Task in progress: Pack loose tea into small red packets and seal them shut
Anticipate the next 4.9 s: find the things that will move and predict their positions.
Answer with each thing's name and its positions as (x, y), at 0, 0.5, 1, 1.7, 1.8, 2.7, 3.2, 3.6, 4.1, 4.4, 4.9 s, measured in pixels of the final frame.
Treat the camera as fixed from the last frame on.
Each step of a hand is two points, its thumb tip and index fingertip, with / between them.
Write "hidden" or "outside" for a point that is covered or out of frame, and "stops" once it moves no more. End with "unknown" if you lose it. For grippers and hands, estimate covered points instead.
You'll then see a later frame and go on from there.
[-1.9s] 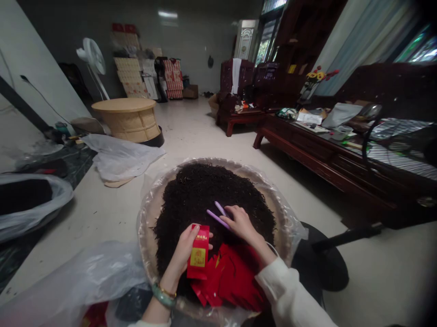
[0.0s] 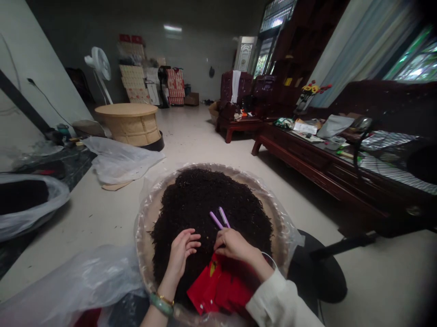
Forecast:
red packet with gold label: (214, 264) (211, 232) (201, 237) (193, 253) (193, 252) (194, 235) (196, 233) (197, 237) (195, 238) (181, 232) (177, 229)
left hand: (192, 233)/(193, 231) (191, 230)/(193, 227) (199, 234)/(193, 244) (196, 233)/(200, 240) (197, 233)/(199, 237) (183, 228)/(189, 231) (195, 240)/(194, 226) (187, 244)/(196, 228) (187, 246)/(195, 227) (182, 238)/(181, 221) (181, 232)/(174, 219)
right hand: (216, 252)/(213, 252) (223, 224)/(226, 226) (207, 230)/(201, 211) (201, 235)/(201, 239) (201, 236)/(200, 240) (195, 238)/(191, 244) (197, 234)/(196, 242) (199, 231)/(193, 239) (200, 220)/(185, 235) (211, 218)/(197, 220) (188, 256)/(184, 239)

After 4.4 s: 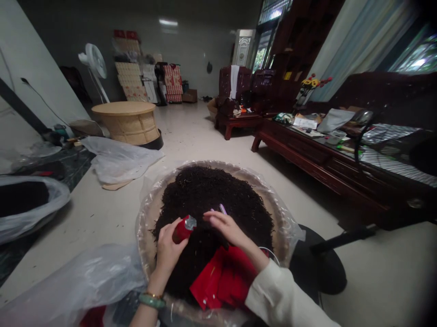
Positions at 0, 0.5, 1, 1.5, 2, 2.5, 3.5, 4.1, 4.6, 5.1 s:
handful of dark tea leaves: hidden hidden hidden (199, 224) (209, 215) (211, 210) (210, 207) hidden hidden hidden
left hand: (184, 236)/(182, 219) (183, 230)/(175, 217) (181, 230)/(175, 217) (181, 228)/(174, 216) (187, 230)/(180, 217) (189, 233)/(185, 219) (191, 227)/(182, 215) stops
right hand: (212, 215)/(199, 217) (190, 254)/(186, 236) (189, 257)/(186, 245) (193, 228)/(193, 224) (218, 200)/(207, 202) (220, 197)/(211, 197) (214, 198)/(204, 198) (210, 207)/(214, 193) (204, 208)/(199, 193) (206, 212)/(200, 210)

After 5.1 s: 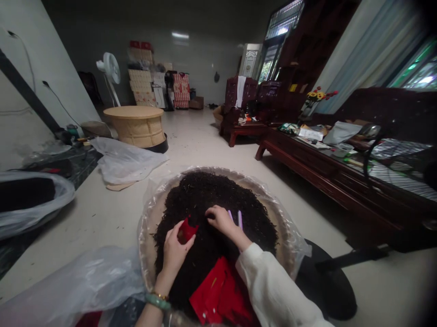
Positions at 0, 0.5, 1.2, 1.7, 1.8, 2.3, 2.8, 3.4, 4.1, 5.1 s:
purple heat sealer: (236, 223) (236, 223) (236, 223) (236, 223) (236, 223) (236, 223) (236, 223) (236, 223) (235, 226) (219, 233)
red packet with gold label: (187, 232) (190, 230) (194, 233) (193, 234) (193, 234) (194, 237) (197, 239) (204, 246) (201, 245) (202, 253)
left hand: (191, 234)/(184, 221) (194, 233)/(187, 219) (199, 234)/(190, 220) (198, 235)/(188, 220) (199, 235)/(187, 220) (199, 236)/(187, 221) (205, 242)/(194, 223) (213, 252)/(207, 238) (203, 232)/(206, 231) (205, 235)/(208, 234)
right hand: (210, 219)/(204, 216) (199, 215)/(193, 204) (200, 227)/(195, 224) (207, 214)/(205, 210) (207, 217)/(206, 207) (211, 215)/(209, 213) (199, 237)/(203, 238) (201, 237)/(215, 245) (234, 231)/(236, 221) (214, 238)/(214, 234)

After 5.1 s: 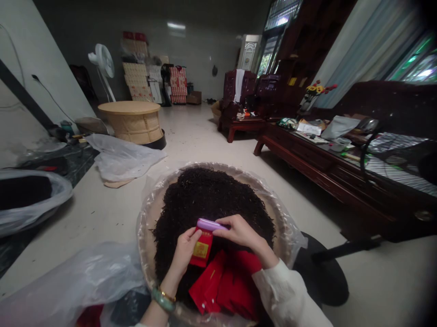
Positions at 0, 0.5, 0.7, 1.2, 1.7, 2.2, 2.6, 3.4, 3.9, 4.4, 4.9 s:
purple heat sealer: (216, 227) (215, 228) (212, 228) (214, 230) (213, 228) (215, 228) (215, 228) (215, 228) (222, 220) (217, 231) (217, 231)
red packet with gold label: (201, 247) (200, 249) (202, 251) (201, 254) (202, 252) (201, 250) (201, 251) (200, 251) (200, 249) (202, 252) (200, 260)
left hand: (203, 230)/(206, 229) (210, 237)/(207, 233) (211, 239)/(207, 237) (200, 224)/(204, 223) (213, 239)/(209, 236) (198, 224)/(209, 235) (196, 222)/(211, 236) (196, 223)/(211, 236) (196, 222)/(210, 235) (200, 225)/(211, 239) (205, 231)/(204, 240)
right hand: (212, 232)/(212, 229) (210, 231)/(212, 232) (208, 232)/(208, 230) (207, 234)/(208, 232) (209, 232)/(209, 231) (210, 230)/(212, 234) (210, 231)/(212, 235) (209, 231)/(212, 235) (216, 223)/(216, 223) (209, 226)/(210, 228) (205, 238)/(211, 243)

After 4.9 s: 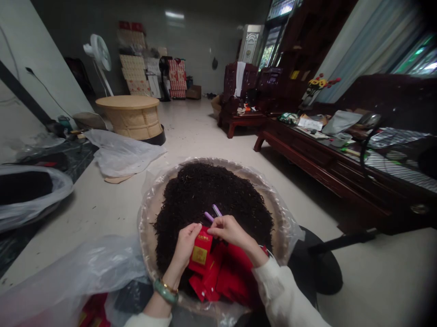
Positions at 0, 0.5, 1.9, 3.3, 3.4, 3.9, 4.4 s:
red packet with gold label: (200, 252) (139, 286) hidden hidden hidden hidden hidden
red packet with gold label: hidden hidden (204, 284) (195, 248) (194, 249) (195, 254) (190, 247)
right hand: (205, 231)/(211, 236) (188, 233)/(179, 226) (205, 278)/(201, 277) (197, 256)/(196, 259) (195, 257)/(195, 258) (199, 255)/(203, 255) (199, 244)/(200, 247)

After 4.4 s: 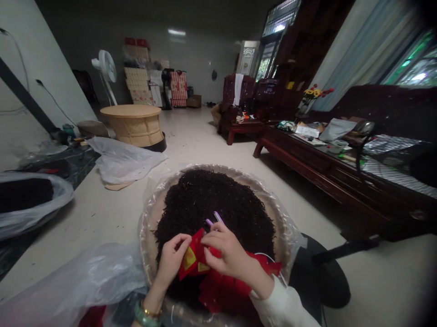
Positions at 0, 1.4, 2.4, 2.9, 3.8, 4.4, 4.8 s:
red packet with gold label: (192, 254) (199, 223) (201, 234) (201, 235) (196, 226) stops
left hand: (192, 238)/(194, 242) (189, 228)/(186, 211) (192, 238)/(202, 222) (193, 241)/(203, 222) (195, 230)/(194, 216) stops
right hand: (201, 251)/(202, 254) (209, 224)/(197, 225) (204, 226)/(196, 240) (204, 225)/(190, 233) (231, 234)/(220, 213) (229, 234)/(218, 218) (231, 232)/(223, 219)

